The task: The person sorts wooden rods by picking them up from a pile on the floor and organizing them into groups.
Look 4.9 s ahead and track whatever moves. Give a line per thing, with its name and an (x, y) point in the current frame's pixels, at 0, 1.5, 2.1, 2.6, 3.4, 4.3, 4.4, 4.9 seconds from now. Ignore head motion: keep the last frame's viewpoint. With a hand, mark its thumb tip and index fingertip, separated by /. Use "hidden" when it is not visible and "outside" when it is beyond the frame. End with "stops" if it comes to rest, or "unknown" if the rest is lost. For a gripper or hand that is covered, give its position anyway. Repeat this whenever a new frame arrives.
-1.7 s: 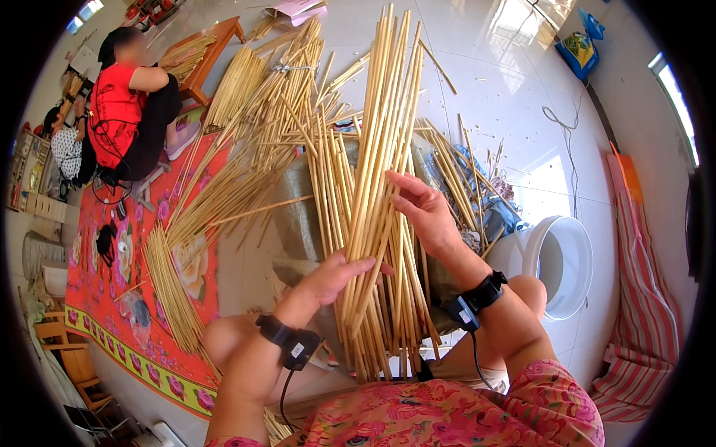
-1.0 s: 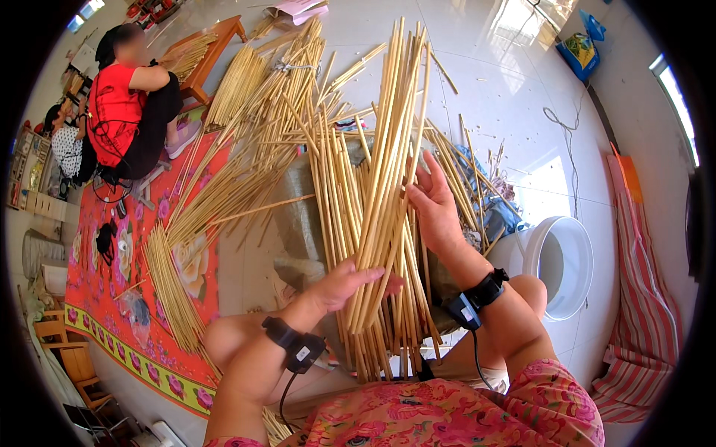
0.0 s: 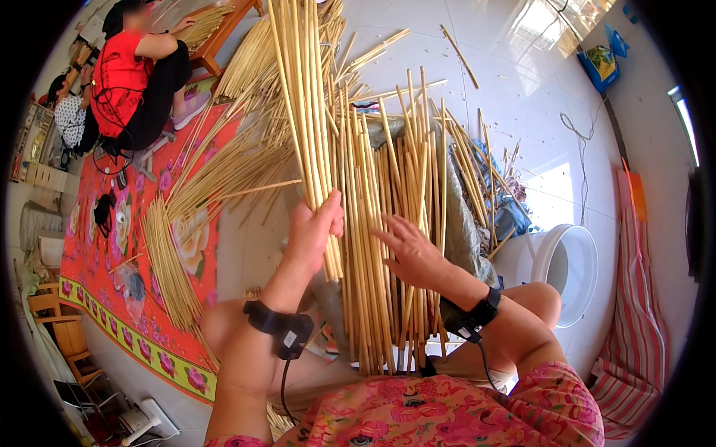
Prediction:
bundle of wooden rods: (310, 134) (313, 133) (307, 133) (309, 133) (301, 134) (301, 135) stops
right hand: (390, 259)/(378, 230) (398, 248)/(397, 238) (390, 252)/(385, 239) (377, 274)/(358, 259) (381, 261)/(371, 245) (363, 272)/(349, 259) (363, 276)/(349, 262) (370, 270)/(362, 260)

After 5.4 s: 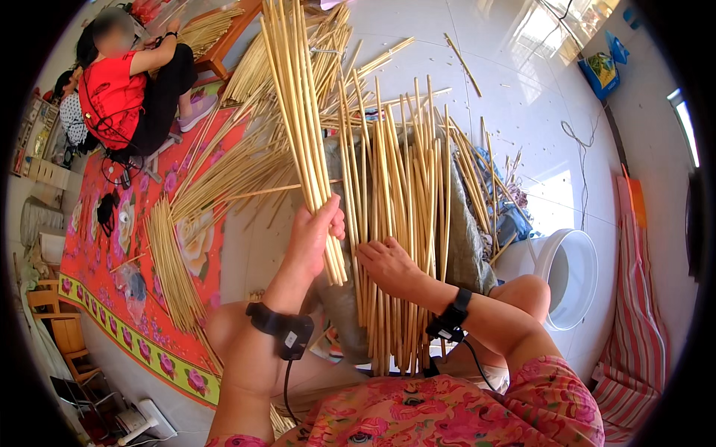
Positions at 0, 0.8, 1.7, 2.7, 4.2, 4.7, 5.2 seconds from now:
bundle of wooden rods: (307, 140) (307, 138) (448, 169) (515, 163) (503, 161) stops
left hand: (337, 198)/(335, 206) (337, 196)/(334, 207) (412, 268)/(418, 264) (378, 259)/(379, 238) (356, 242)/(345, 203) (381, 246)/(379, 212) (392, 250)/(390, 226)
right hand: (374, 267)/(361, 252) (362, 257)/(356, 238) (426, 195)/(410, 179) (486, 174)/(485, 187) (474, 180)/(475, 191) stops

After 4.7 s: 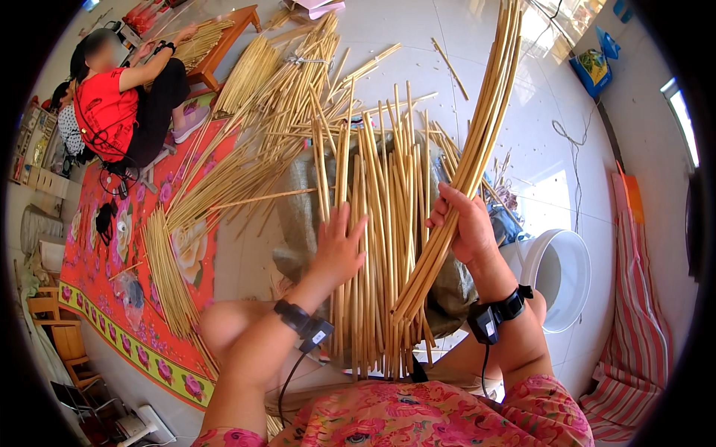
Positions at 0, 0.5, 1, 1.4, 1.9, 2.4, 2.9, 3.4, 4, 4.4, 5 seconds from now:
bundle of wooden rods: (473, 162) (474, 164) (473, 164) (468, 163) (466, 164) (462, 165) (458, 164) (453, 165) (457, 165) stops
single wooden rod: hidden hidden hidden hidden hidden hidden hidden hidden (381, 237) (376, 233) (345, 230)
left hand: (363, 252)/(360, 219) (374, 256)/(371, 232) (373, 256)/(368, 241) (383, 264)/(380, 250) (370, 255)/(374, 238) (366, 258)/(361, 248) (345, 244)/(336, 215) (353, 245)/(321, 224) (382, 255)/(370, 235) (373, 248)/(361, 234) (349, 234)/(341, 227)
right hand: (445, 184)/(447, 197) (446, 184)/(448, 197) (444, 187)/(443, 198) (440, 188)/(439, 198) (438, 189)/(437, 199) stops

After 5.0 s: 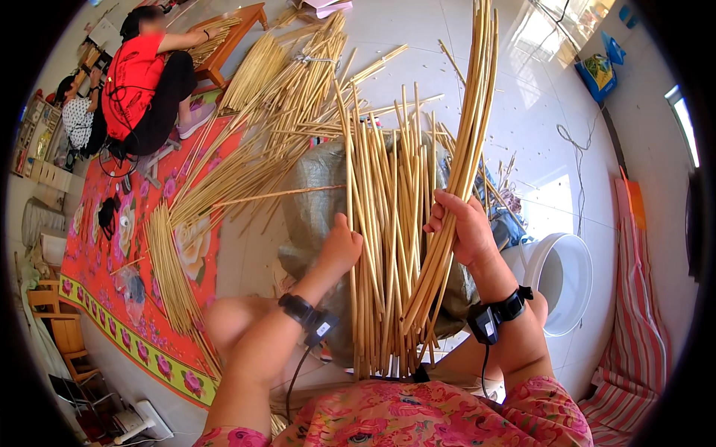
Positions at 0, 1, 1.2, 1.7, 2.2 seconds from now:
single wooden rod: (350, 229) (331, 225) stops
left hand: (354, 233)/(345, 226) (357, 244)/(339, 223) (375, 248)/(357, 229) (353, 254)/(342, 243) (361, 279)/(344, 264)

